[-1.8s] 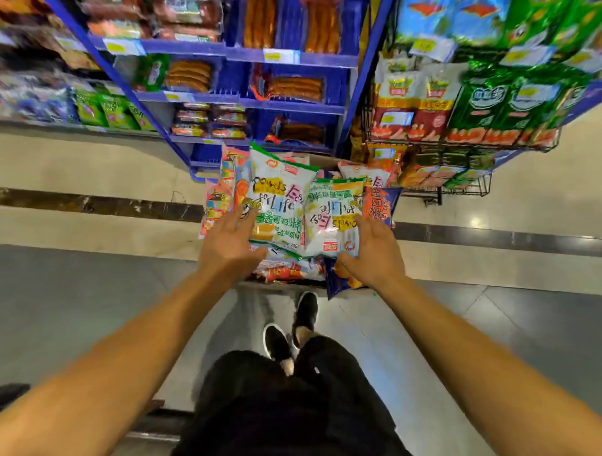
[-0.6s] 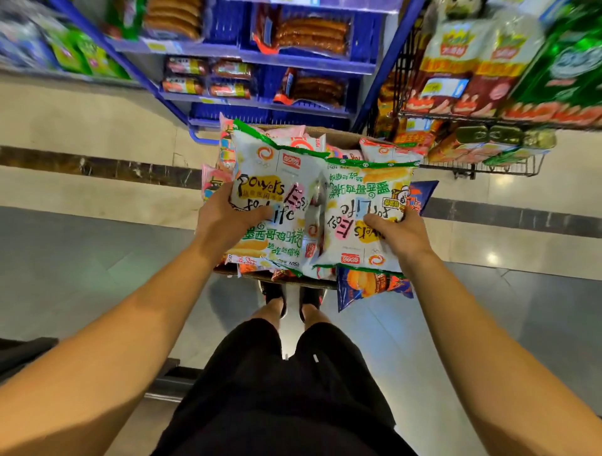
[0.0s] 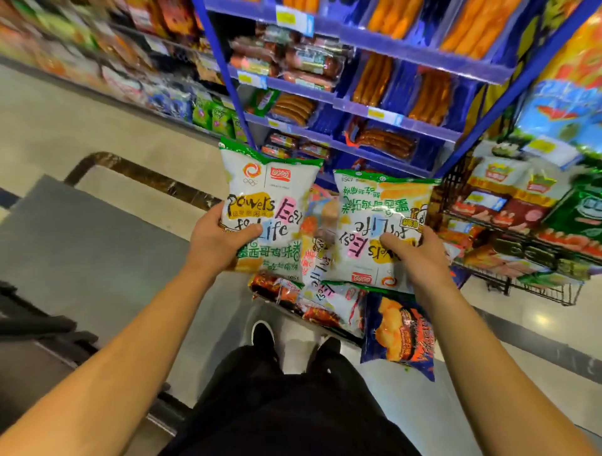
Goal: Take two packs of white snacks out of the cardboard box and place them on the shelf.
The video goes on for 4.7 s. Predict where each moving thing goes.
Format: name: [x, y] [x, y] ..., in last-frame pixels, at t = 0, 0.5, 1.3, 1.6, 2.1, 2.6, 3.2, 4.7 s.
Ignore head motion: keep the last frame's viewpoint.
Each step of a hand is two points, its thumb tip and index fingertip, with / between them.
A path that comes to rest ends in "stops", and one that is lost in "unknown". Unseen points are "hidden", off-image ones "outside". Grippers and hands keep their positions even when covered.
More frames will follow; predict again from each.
white snack bag with green edges: [266, 212] [14, 195] outside outside outside outside outside outside
white snack bag with green edges: [378, 230] [183, 176] outside outside outside outside outside outside
left hand: [259, 229]/[249, 214] [29, 215]/[5, 202] outside outside outside outside outside outside
right hand: [381, 231]/[396, 222] [158, 174]/[197, 162] outside outside outside outside outside outside

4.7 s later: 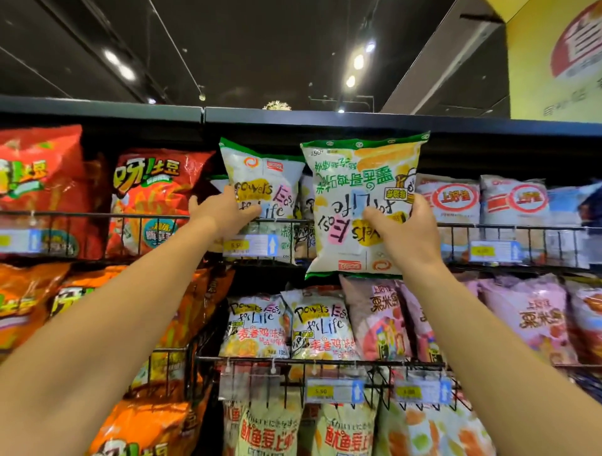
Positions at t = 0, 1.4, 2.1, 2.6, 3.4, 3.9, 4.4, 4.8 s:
white snack bag with green edges: [363, 207] [301, 313] [354, 208] [360, 157] [325, 203] [332, 213] stops
left hand: [260, 204]/[234, 198] [291, 294]/[267, 276] [289, 238]/[255, 226] [289, 223]/[270, 184] [289, 224]/[273, 186] [289, 225]/[273, 188] [287, 217]/[269, 183] [289, 222]/[273, 184]
right hand: [367, 205]/[387, 196] [327, 308]/[347, 254] [364, 213]/[386, 205] [352, 162]/[385, 142] [332, 182]/[352, 158] [327, 211]/[358, 179] [297, 226]/[315, 181] [308, 218]/[323, 176]

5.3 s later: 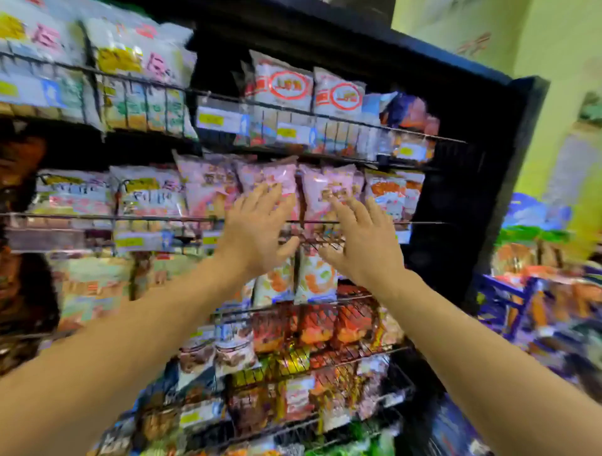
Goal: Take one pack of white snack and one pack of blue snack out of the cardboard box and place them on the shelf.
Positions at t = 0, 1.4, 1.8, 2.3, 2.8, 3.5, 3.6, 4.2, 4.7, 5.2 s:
left hand: [296, 239]/[285, 206] outside outside outside outside outside outside outside outside outside
right hand: [316, 250]/[334, 206] outside outside outside outside outside outside outside outside outside

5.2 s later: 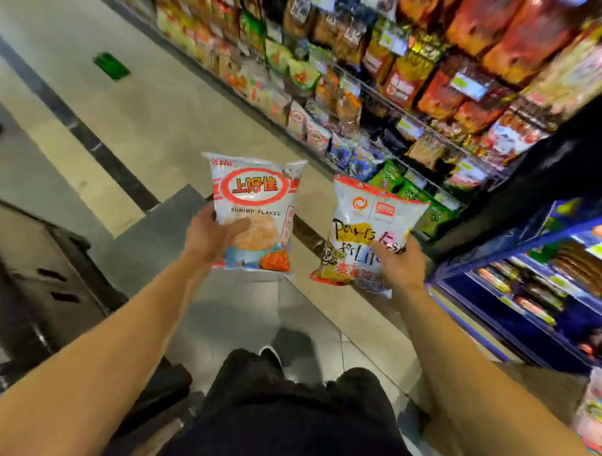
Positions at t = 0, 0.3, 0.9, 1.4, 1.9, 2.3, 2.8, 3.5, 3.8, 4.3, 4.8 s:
white Oishi shrimp flakes bag: [252, 214] [194, 56] outside outside outside outside outside outside outside hidden hidden
white snack bag with red edges: [365, 235] [334, 73] outside outside hidden outside outside outside outside outside outside
left hand: [250, 221]/[238, 211] [185, 63]/[178, 49] outside outside outside outside outside outside outside outside outside
right hand: [370, 240]/[387, 232] [337, 70]/[362, 62] outside outside unknown

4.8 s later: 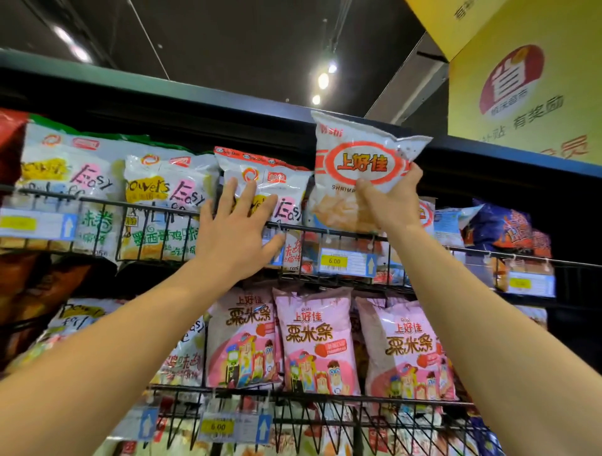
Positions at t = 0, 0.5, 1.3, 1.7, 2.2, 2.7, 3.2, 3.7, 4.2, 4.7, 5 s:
white Oishi shrimp flakes bag: [359, 188] [347, 224] stops
left hand: [285, 230]/[273, 190] [284, 231]/[274, 194] [291, 215]/[278, 181] [298, 216]/[284, 184] [286, 254]/[273, 205] outside unknown
right hand: [360, 180]/[398, 162] [350, 213]/[385, 197] [338, 214]/[346, 180] [311, 212]/[325, 177] [336, 256]/[351, 198] outside unknown

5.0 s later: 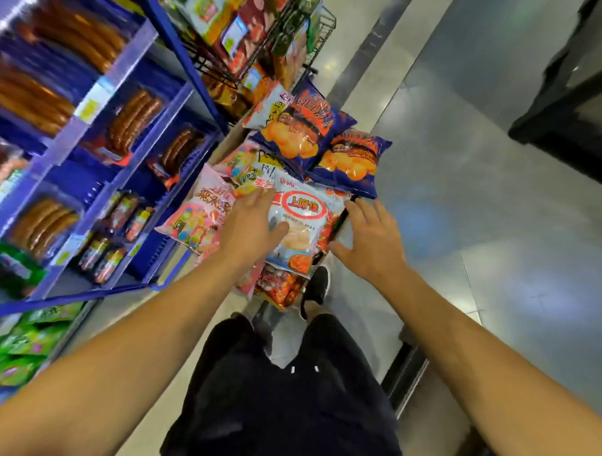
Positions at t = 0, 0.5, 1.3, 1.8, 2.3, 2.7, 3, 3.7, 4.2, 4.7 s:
white Oishi shrimp flakes bag: [296, 224] [296, 224] [293, 226] [211, 272] outside outside outside hidden hidden hidden
blue potato chips bag: [351, 162] [351, 162] [369, 170] [330, 263] [198, 383] outside outside hidden hidden hidden
left hand: [287, 221]/[269, 189] [297, 197]/[273, 189] [291, 219]/[279, 211] [206, 260]/[199, 251] [50, 455]/[42, 431] outside outside unknown
right hand: [329, 243]/[349, 203] [360, 167]/[379, 163] [370, 167]/[384, 177] [327, 270]/[354, 262] [208, 405]/[228, 370] outside outside unknown

